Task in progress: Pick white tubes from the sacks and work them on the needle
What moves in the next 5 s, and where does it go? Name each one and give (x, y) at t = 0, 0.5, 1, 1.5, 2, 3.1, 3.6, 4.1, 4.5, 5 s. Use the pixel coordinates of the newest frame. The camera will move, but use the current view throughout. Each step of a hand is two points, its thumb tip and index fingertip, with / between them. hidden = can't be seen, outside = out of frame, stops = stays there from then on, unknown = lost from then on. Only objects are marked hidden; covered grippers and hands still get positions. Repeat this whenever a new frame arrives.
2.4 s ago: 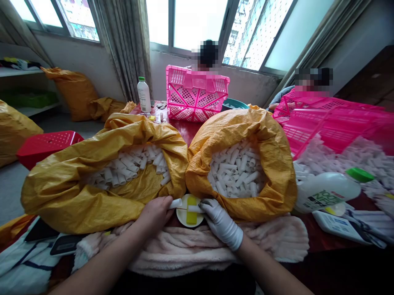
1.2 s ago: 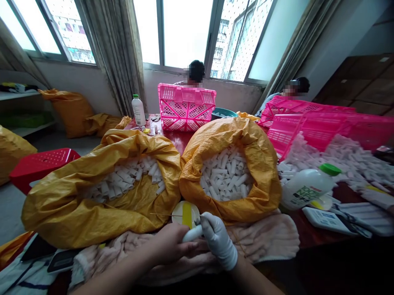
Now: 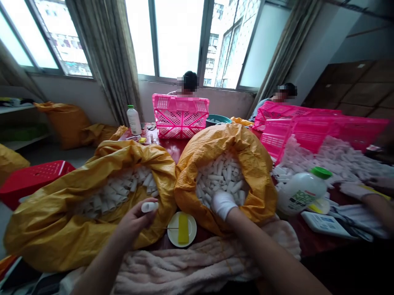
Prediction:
white plastic tube: (150, 206) (160, 223) (164, 224) (165, 223) (165, 223) (179, 258) hidden hidden hidden hidden
white plastic tube: hidden (187, 214) (184, 215) (184, 222) (182, 231) (186, 254) hidden hidden hidden hidden
white plastic tube: hidden hidden hidden hidden hidden hidden hidden (152, 216) (162, 225) (162, 224)
white plastic tube: hidden hidden hidden hidden hidden hidden hidden hidden (187, 213) (182, 220)
left hand: (155, 208)/(156, 200) (159, 229)/(164, 219) (164, 227)/(165, 225) (163, 228)/(165, 224) (164, 227)/(164, 225) (186, 274)/(186, 270) (148, 184)/(149, 182) (151, 218)/(153, 217) (161, 229)/(161, 229) (163, 227)/(161, 229)
right hand: (205, 194)/(205, 196) (192, 218)/(185, 210) (191, 217)/(184, 210) (191, 226)/(184, 219) (189, 233)/(184, 233) (185, 243)/(185, 253) unknown

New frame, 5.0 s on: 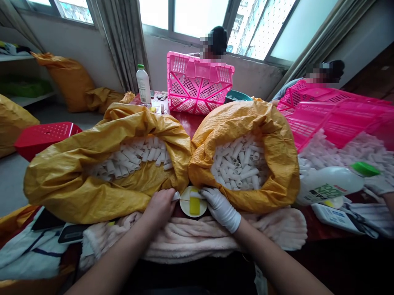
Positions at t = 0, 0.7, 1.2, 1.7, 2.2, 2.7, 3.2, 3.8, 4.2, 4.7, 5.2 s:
white plastic tube: (175, 196) (175, 196) (182, 201) (193, 235) (201, 247) hidden hidden hidden hidden hidden hidden
white plastic tube: (196, 195) (194, 211) (194, 199) (202, 235) (210, 248) hidden hidden hidden hidden hidden hidden
white plastic tube: hidden hidden hidden hidden hidden hidden hidden (199, 187) (196, 194) (195, 204) (187, 219)
left hand: (176, 198)/(174, 200) (177, 198)/(174, 198) (186, 207)/(182, 204) (202, 252)/(197, 249) (211, 266)/(204, 263) (179, 167)/(177, 167) (171, 177)/(173, 174) (173, 200)/(171, 199) (177, 200)/(173, 201) stops
right hand: (205, 198)/(197, 194) (204, 214)/(197, 211) (204, 203)/(200, 195) (201, 228)/(200, 234) (213, 248)/(208, 247) unknown

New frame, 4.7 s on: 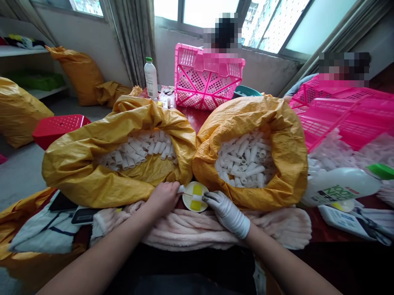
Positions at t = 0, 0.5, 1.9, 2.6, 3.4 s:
white plastic tube: (198, 197) (189, 211) hidden hidden hidden
white plastic tube: hidden hidden hidden (209, 182) (198, 193)
left hand: (181, 192)/(176, 192) (182, 192)/(177, 191) (164, 151)/(158, 152) (181, 192)/(178, 193) (182, 192)/(178, 192)
right hand: (209, 201)/(200, 196) (200, 215)/(192, 214) (306, 232)/(299, 222) (214, 180)/(207, 177) (208, 197)/(200, 192)

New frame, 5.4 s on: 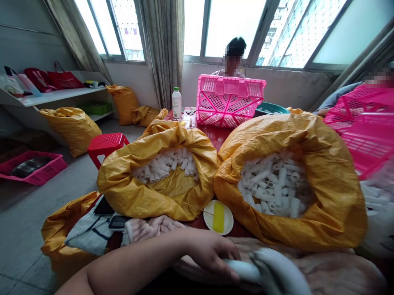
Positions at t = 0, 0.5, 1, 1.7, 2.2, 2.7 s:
white plastic tube: hidden hidden (203, 200) (200, 204) (201, 204) (206, 214)
white plastic tube: hidden hidden hidden (222, 209) (218, 223) (220, 214)
left hand: (228, 266)/(234, 262) (166, 165)/(166, 165) (204, 197)/(206, 193) (202, 208)/(198, 209) (203, 208)/(198, 208) (213, 221)/(207, 219)

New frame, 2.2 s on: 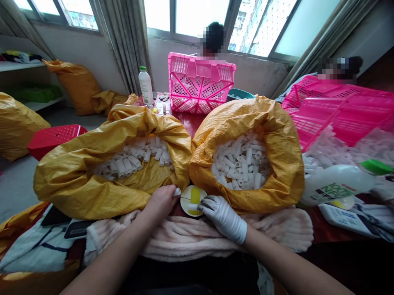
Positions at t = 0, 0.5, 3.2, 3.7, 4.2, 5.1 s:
yellow woven sack of tubes: (117, 162) (117, 162) (116, 161) (107, 161) (113, 159) (113, 159)
white plastic tube: (177, 192) (181, 200) hidden hidden hidden hidden
white plastic tube: (193, 206) (192, 198) hidden hidden hidden hidden
left hand: (179, 195)/(175, 196) (187, 206)/(183, 204) (87, 118)/(77, 118) (154, 205)/(164, 202) (168, 199)/(176, 187) (176, 199)/(178, 196)
right hand: (201, 211)/(194, 207) (204, 199)/(200, 192) unknown

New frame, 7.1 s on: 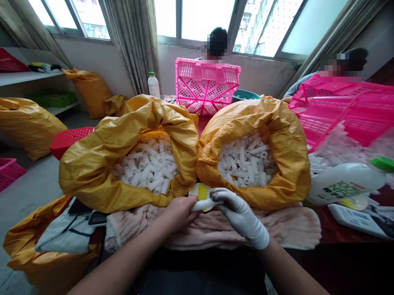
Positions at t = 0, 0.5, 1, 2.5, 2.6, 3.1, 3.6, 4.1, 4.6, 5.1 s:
white plastic tube: (198, 206) (207, 233) hidden hidden hidden hidden hidden hidden hidden hidden
white plastic tube: (208, 203) (216, 233) hidden hidden hidden hidden hidden hidden hidden hidden
white plastic tube: hidden hidden hidden (190, 192) (191, 192) (189, 191) (194, 197) (205, 227) hidden hidden
white plastic tube: hidden hidden hidden (203, 194) (202, 195) (204, 202) (206, 193) (213, 224) hidden hidden
left hand: (201, 211)/(196, 210) (217, 246)/(212, 244) (158, 185)/(153, 184) (188, 194)/(187, 194) (188, 194)/(187, 194) (187, 194)/(186, 193) (195, 203)/(195, 200) (213, 235)/(210, 235) (162, 188)/(167, 190) (183, 197)/(184, 196)
right hand: (218, 205)/(213, 198) (218, 220)/(214, 228) (303, 254)/(299, 252) (213, 195)/(205, 192) (213, 198)/(205, 193) (214, 204)/(206, 201) (213, 196)/(210, 188) (213, 213)/(211, 221) (310, 261)/(308, 259) unknown

